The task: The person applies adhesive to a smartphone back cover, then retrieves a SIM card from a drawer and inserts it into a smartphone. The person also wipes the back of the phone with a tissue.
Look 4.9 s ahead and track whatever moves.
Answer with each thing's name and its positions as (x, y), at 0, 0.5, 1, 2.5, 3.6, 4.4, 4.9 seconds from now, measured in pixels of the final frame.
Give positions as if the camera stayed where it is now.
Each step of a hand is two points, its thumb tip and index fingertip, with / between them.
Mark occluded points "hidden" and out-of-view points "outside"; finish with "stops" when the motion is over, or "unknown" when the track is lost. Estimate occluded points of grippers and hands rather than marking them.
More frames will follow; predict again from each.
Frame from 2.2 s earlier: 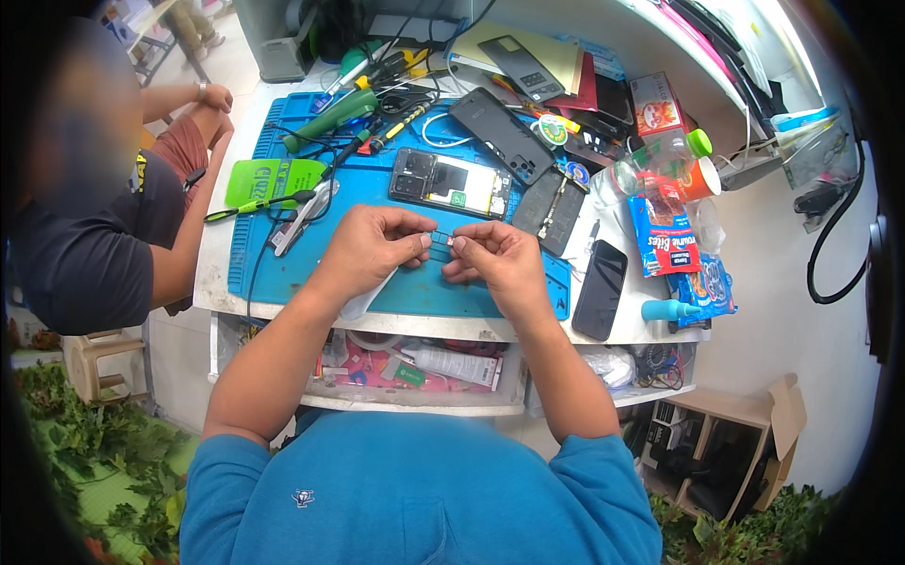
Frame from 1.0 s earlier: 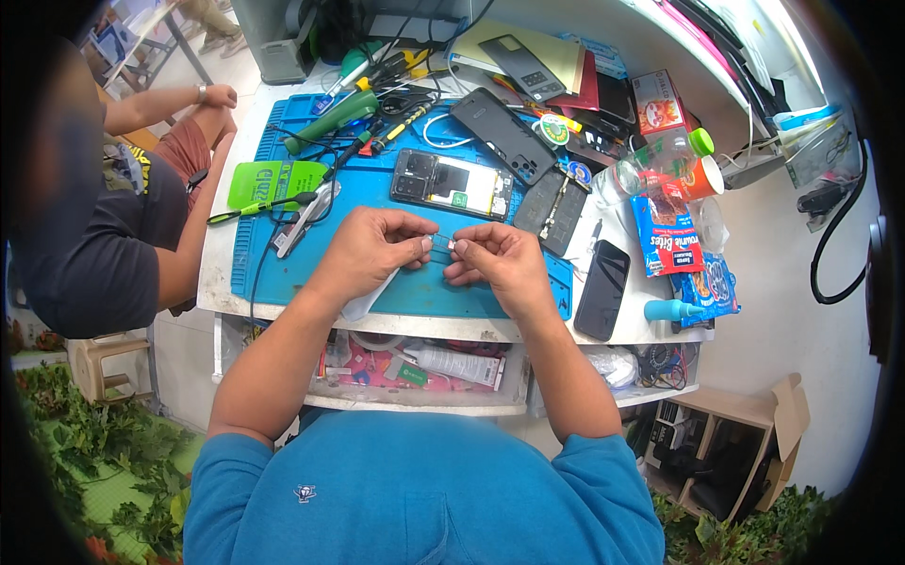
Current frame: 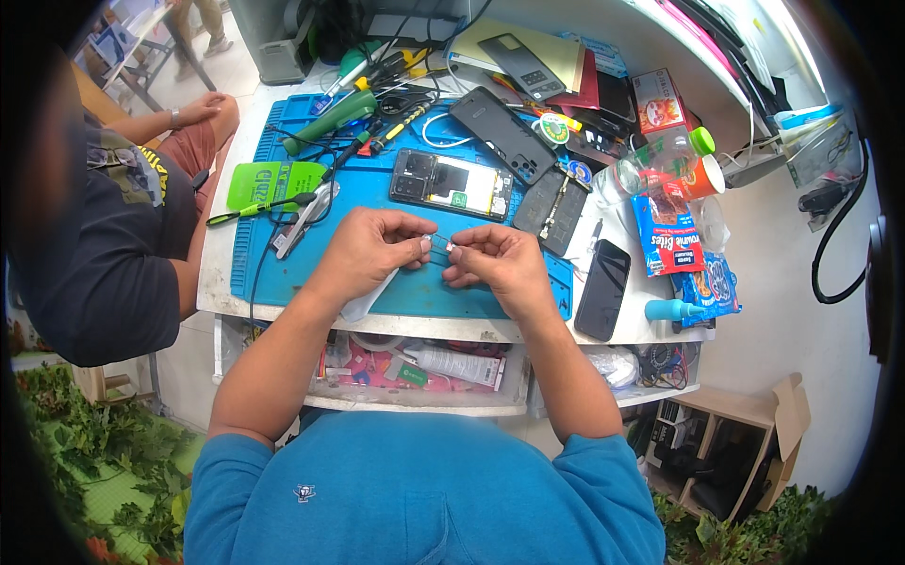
black SIM tray: (440, 246) (450, 236) (457, 227) (443, 251) (446, 249) (456, 225) (453, 235)
small white SIM card: (450, 247) (427, 229) hidden (427, 243) (429, 244) (433, 234) (436, 227)
left hand: (429, 245)/(432, 232) (432, 236)/(435, 216) (455, 234)/(457, 225) (425, 236)/(419, 238) (426, 235)/(422, 238) (443, 228)/(443, 220) (435, 230)/(435, 217)
right hand: (457, 249)/(454, 243) (460, 242)/(457, 243) (470, 228)/(465, 229) (446, 257)/(446, 237) (448, 254)/(447, 241) (459, 233)/(446, 235) (452, 244)/(448, 246)

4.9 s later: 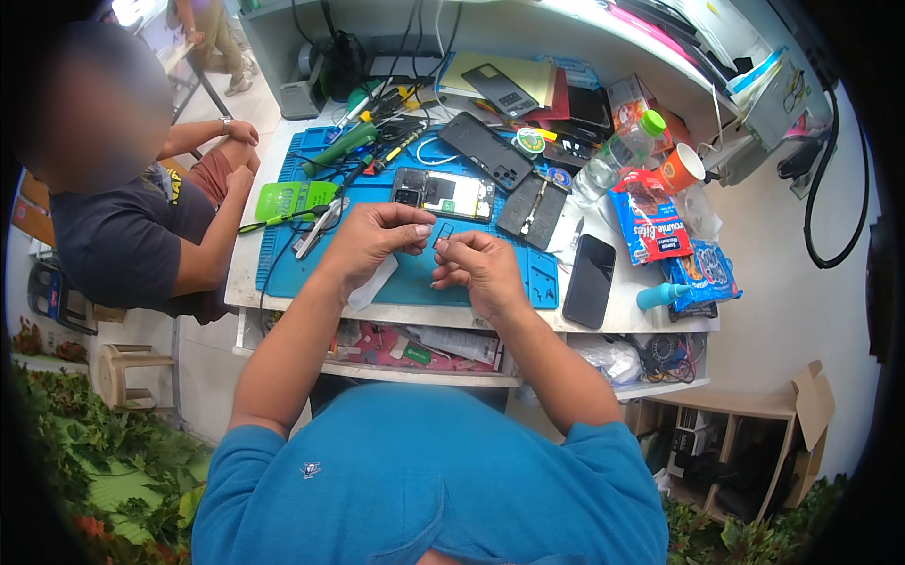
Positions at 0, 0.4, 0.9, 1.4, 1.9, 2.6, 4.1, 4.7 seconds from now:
small white SIM card: (428, 229) (426, 226) (433, 235) hidden hidden hidden (445, 240) (444, 242)
right hand: (442, 242)/(441, 247) (442, 243)/(441, 248) (439, 246)/(439, 249) (439, 248)/(437, 250) (439, 250)/(435, 250) (444, 249)/(440, 256) (460, 229)/(452, 245) (455, 236)/(445, 238)

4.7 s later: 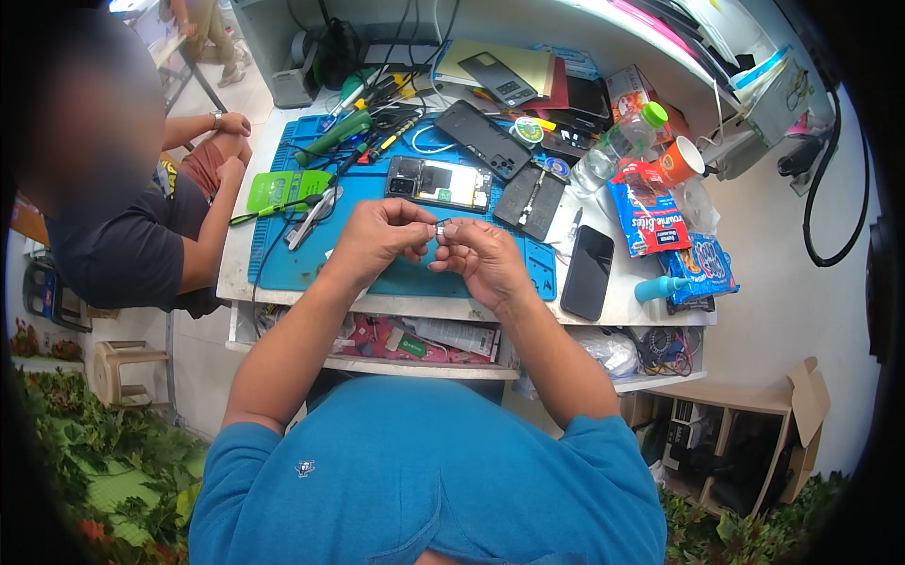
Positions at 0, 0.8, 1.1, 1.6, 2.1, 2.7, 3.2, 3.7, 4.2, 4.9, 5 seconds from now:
black SIM tray: (440, 229) (438, 222) (436, 222) (439, 218) (439, 224) (441, 228) (435, 229) (436, 231) (433, 233) (417, 232) (402, 230)
small white SIM card: (440, 232) (437, 227) (436, 225) (438, 225) (440, 225) (443, 228) hidden hidden hidden (418, 231) (435, 218)
left hand: (433, 228)/(433, 223) (431, 219)/(431, 214) (428, 216)/(429, 212) (427, 221)/(428, 214) (434, 228)/(433, 221) (436, 229)/(434, 224) (432, 230)/(431, 227) (432, 234)/(430, 228) (428, 235)/(426, 235) (407, 232)/(404, 230) (391, 232)/(391, 230)

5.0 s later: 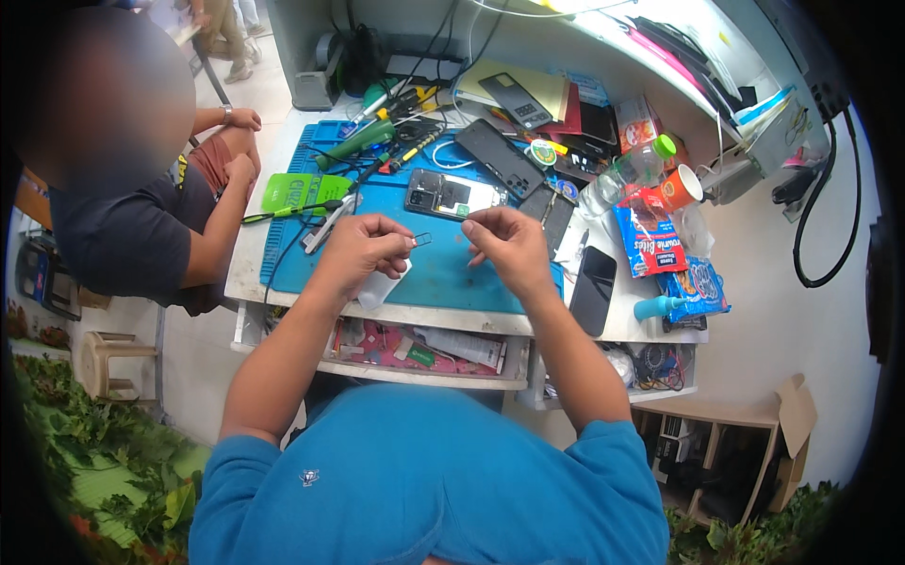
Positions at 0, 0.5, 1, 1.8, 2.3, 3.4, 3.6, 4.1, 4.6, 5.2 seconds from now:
black SIM tray: (420, 240) (389, 230) (394, 231) (402, 240) (406, 232) (415, 229) (416, 230) (417, 234) stops
small white SIM card: (458, 237) (458, 237) (458, 237) (442, 242) (433, 245) (415, 232) (414, 231) (416, 235) stops
left hand: (411, 241)/(409, 240) (377, 232)/(377, 232) (382, 232)/(381, 231) (391, 239)/(390, 237) (395, 235)/(396, 233) (405, 232)/(404, 230) stops
right hand: (465, 225)/(467, 226) (478, 216)/(469, 213) (512, 221)/(510, 213) (466, 232)/(468, 229) (437, 244)/(434, 246) (423, 232)/(413, 237) (423, 230)/(411, 237) (437, 231)/(422, 239) (419, 234)/(416, 240) (443, 231)/(422, 239)

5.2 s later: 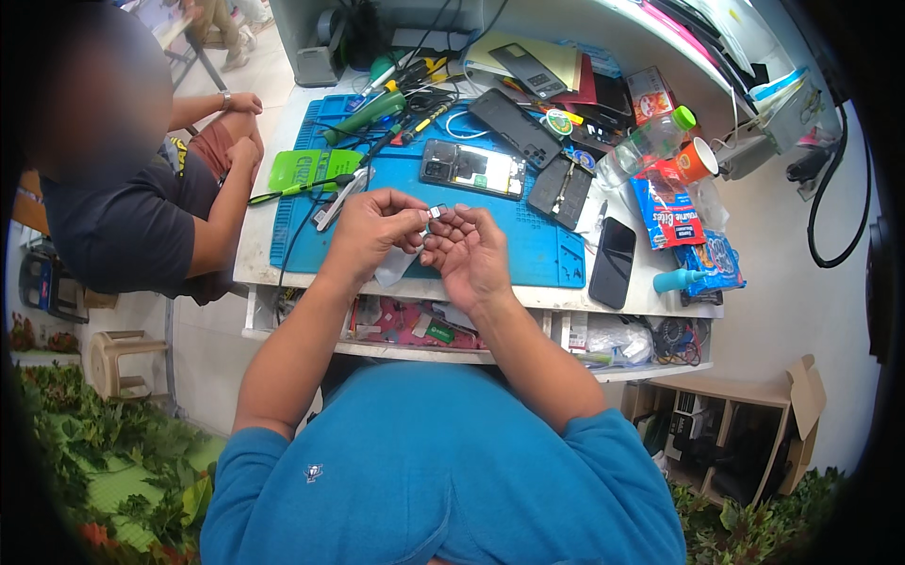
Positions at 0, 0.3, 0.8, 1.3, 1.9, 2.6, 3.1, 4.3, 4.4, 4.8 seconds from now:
black SIM tray: (437, 212) (422, 204) (397, 198) (395, 199) (391, 193) (402, 200) (418, 210) (451, 209) stops
small white SIM card: (434, 212) (419, 205) (395, 200) (394, 200) (388, 195) (399, 201) (415, 211) (450, 209) stops
smartphone with exposed back: (472, 169) (472, 169) (470, 169) (458, 174) (462, 161) (515, 225) (487, 247) stops
left hand: (424, 212)/(422, 210) (409, 207)/(409, 205) (386, 202)/(386, 202) (384, 202)/(384, 199) (379, 198)/(379, 196) (390, 204)/(388, 202) (405, 212)/(405, 204) (444, 210)/(440, 204) stops
right hand: (462, 203)/(439, 212) (469, 217)/(473, 214) (483, 192)/(467, 151) (486, 199)/(455, 153) (474, 178)/(461, 145) (525, 192)/(490, 199) (489, 210)/(472, 218) (487, 211)/(469, 216) (486, 211)/(469, 214) (480, 215)/(466, 216)

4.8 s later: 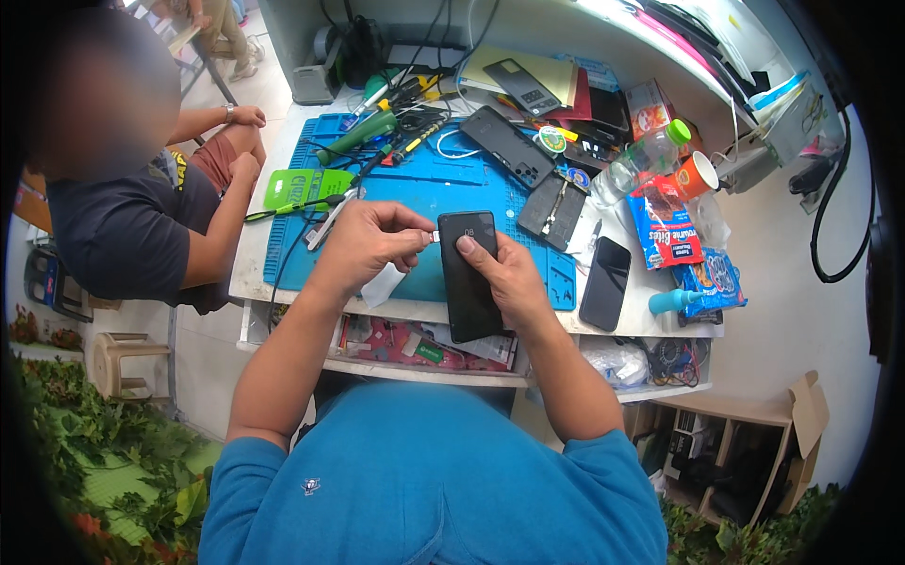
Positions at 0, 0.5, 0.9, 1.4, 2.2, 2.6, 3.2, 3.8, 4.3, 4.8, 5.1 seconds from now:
smartphone with exposed back: (471, 277) (472, 278) (470, 285) (469, 288) (462, 279) (446, 259) (448, 260) (468, 245) (471, 242) (482, 238) (481, 237)
left hand: (429, 237)/(428, 232) (434, 232)/(431, 226) (436, 237)/(438, 222) (430, 232)/(433, 221) (428, 230)/(433, 214) (412, 213)/(417, 195) (412, 213)/(417, 194) (449, 259)/(442, 198) (474, 297)/(465, 209) (479, 294)/(466, 212) (476, 297)/(470, 221)
right hand: (466, 237)/(454, 237) (466, 236)/(451, 236) (463, 242)/(446, 251) (465, 239)/(444, 257) (476, 227)/(445, 236) (465, 249)/(428, 247) (450, 277)/(429, 252) (514, 221)/(449, 226) (543, 236)/(451, 222) (546, 236)/(462, 216) (543, 236)/(464, 215)

